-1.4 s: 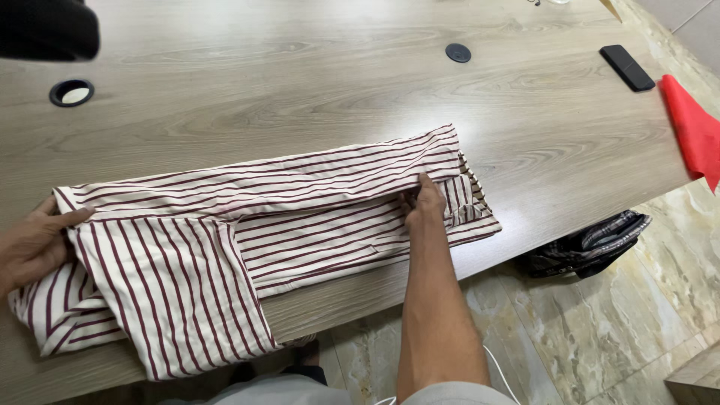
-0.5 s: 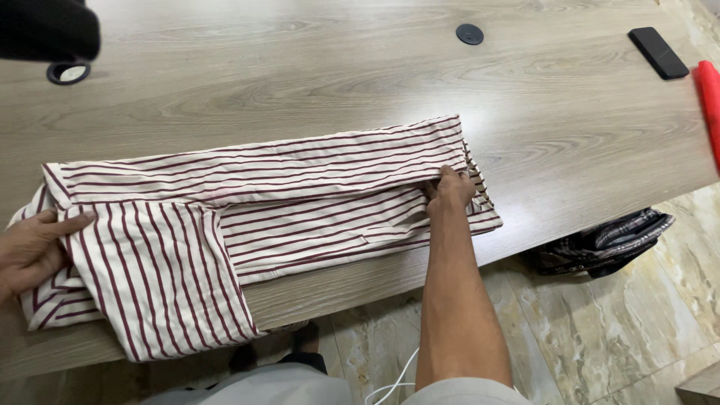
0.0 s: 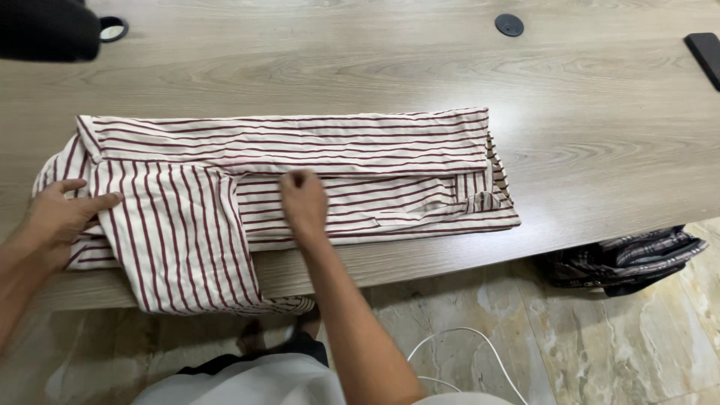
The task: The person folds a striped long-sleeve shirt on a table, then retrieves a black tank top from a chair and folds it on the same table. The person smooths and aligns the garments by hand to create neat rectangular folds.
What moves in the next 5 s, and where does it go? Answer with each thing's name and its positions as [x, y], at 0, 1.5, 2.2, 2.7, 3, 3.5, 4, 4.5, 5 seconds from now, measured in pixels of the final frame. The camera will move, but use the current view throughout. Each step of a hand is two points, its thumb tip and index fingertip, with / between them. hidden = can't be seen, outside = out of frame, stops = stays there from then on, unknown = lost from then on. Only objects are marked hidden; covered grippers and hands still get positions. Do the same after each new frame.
white and maroon striped long-sleeve shirt: [268, 191] [243, 199] [248, 201] [259, 194] [257, 194] [269, 201] [272, 194] [249, 197] [218, 193]
left hand: [116, 200]/[83, 187] [121, 286]/[126, 266] [25, 190]/[35, 179] [53, 121]/[72, 146] [81, 133]/[91, 144] [80, 127]/[92, 140] [82, 126]/[87, 138] [57, 125]/[59, 134] [147, 151]/[143, 122]
right hand: [286, 174]/[290, 177] [212, 266]/[232, 254] [153, 202]/[171, 173] [111, 178]/[138, 144] [115, 128]/[130, 119] [106, 126]/[112, 130] [110, 120]/[140, 131] [184, 118]/[206, 131] [197, 140]/[228, 116]

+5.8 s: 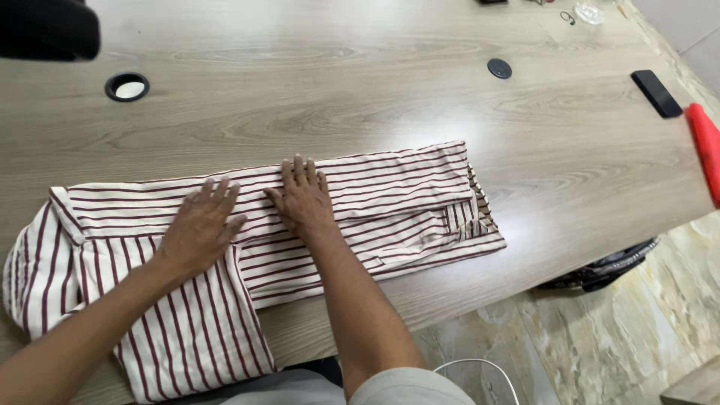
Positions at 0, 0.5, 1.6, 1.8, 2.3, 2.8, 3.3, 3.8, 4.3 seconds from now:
white and maroon striped long-sleeve shirt: [261, 236] [261, 236] [261, 236] [261, 236] [261, 236] [261, 236] [261, 236] [269, 218] [273, 225]
left hand: [241, 218]/[231, 183] [246, 227]/[240, 194] [327, 232]/[323, 198] [326, 231]/[323, 197] [320, 233]/[315, 203] [216, 273]/[195, 241] [142, 378]/[104, 351] [186, 375]/[166, 355] outside/[198, 393]
right hand: [267, 186]/[289, 158] [402, 169]/[418, 150] [447, 183]/[458, 163] [452, 176]/[463, 154] [466, 186]/[477, 173] [285, 224]/[285, 195] [269, 354]/[272, 313] [269, 364]/[303, 336] outside/[279, 372]

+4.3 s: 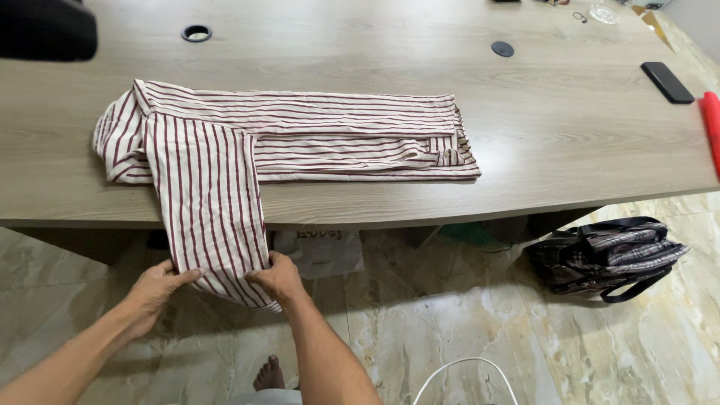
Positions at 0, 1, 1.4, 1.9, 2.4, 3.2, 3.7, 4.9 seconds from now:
white and maroon striped long-sleeve shirt: [270, 142] [261, 172] [254, 197] [274, 213] [315, 191] [286, 147] [268, 133] [270, 162]
left hand: [200, 271]/[194, 265] [240, 381]/[241, 368] [217, 367]/[223, 356] [198, 341]/[216, 337] [240, 286]/[236, 269] [188, 172]/[197, 170] [177, 134]/[177, 132] [187, 107]/[179, 124]
right hand: [249, 277]/[261, 261] [258, 369]/[261, 360] outside/[246, 381] outside/[240, 386] [268, 335]/[266, 310] [433, 109]/[419, 104] [468, 63]/[457, 67] [444, 121]/[447, 122]

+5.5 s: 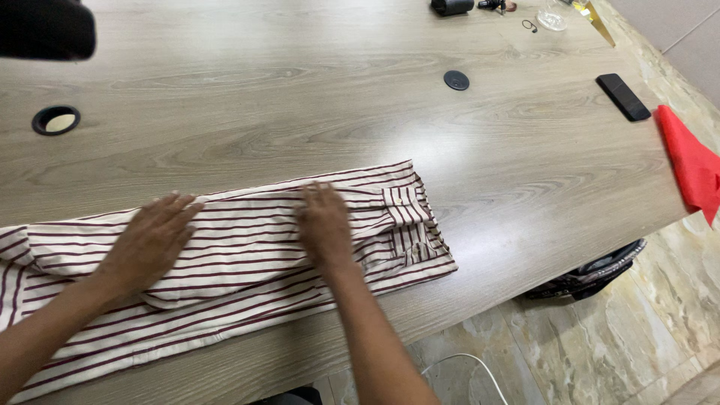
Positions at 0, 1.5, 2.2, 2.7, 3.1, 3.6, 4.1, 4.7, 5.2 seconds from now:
left hand: [192, 233]/[195, 206] [153, 233]/[141, 198] [125, 216]/[115, 187] [201, 269]/[191, 231] [151, 267]/[134, 236] [157, 250]/[140, 221] [240, 228]/[229, 195] [233, 232]/[226, 198] [336, 231]/[331, 200]
right hand: [298, 204]/[304, 188] [278, 198]/[296, 171] [288, 193]/[306, 169] [287, 232]/[298, 204] [311, 223]/[332, 196] [330, 201]/[350, 178] [266, 198]/[283, 172] [415, 179]/[426, 161] [368, 199]/[377, 174]

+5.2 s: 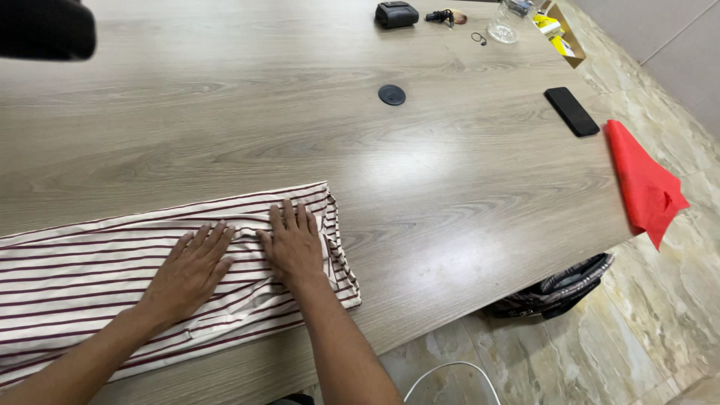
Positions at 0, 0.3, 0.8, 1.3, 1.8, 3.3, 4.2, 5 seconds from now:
white and maroon striped long-sleeve shirt: [158, 288] [158, 288] [191, 284] [190, 285] [201, 289] [163, 297] [119, 307] [141, 299]
left hand: [228, 262]/[227, 229] [234, 267]/[236, 231] [253, 264]/[252, 231] [274, 276]/[276, 242] [296, 256]/[287, 221] [246, 262]/[256, 252] [230, 311]/[218, 266] [246, 369]/[251, 315]
right hand: [257, 229]/[274, 201] [298, 231]/[310, 206] [325, 226]/[351, 234] [307, 226]/[312, 231] [307, 223]/[318, 211] [238, 237]/[247, 204] [225, 241]/[238, 217] [221, 234]/[233, 202]

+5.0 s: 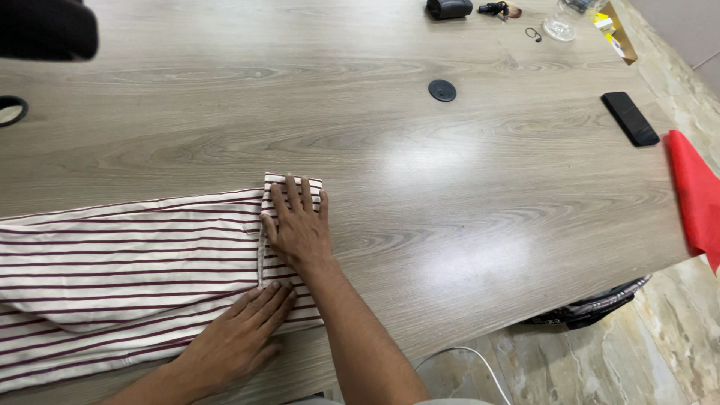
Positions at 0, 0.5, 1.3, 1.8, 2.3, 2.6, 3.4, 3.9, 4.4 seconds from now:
left hand: [282, 348]/[290, 296] [275, 264]/[277, 251] [286, 238]/[282, 203] [282, 234]/[281, 199] [281, 236]/[281, 199] [280, 236]/[278, 201] [281, 242]/[280, 216] [276, 235]/[270, 201] [280, 232]/[274, 197]
right hand: [264, 213]/[277, 182] [279, 188]/[285, 176] [298, 225]/[310, 200] [274, 284]/[292, 246] [291, 228]/[306, 199] [287, 206]/[305, 178] [218, 194]/[238, 165] [282, 231]/[302, 205] [299, 300]/[317, 264]

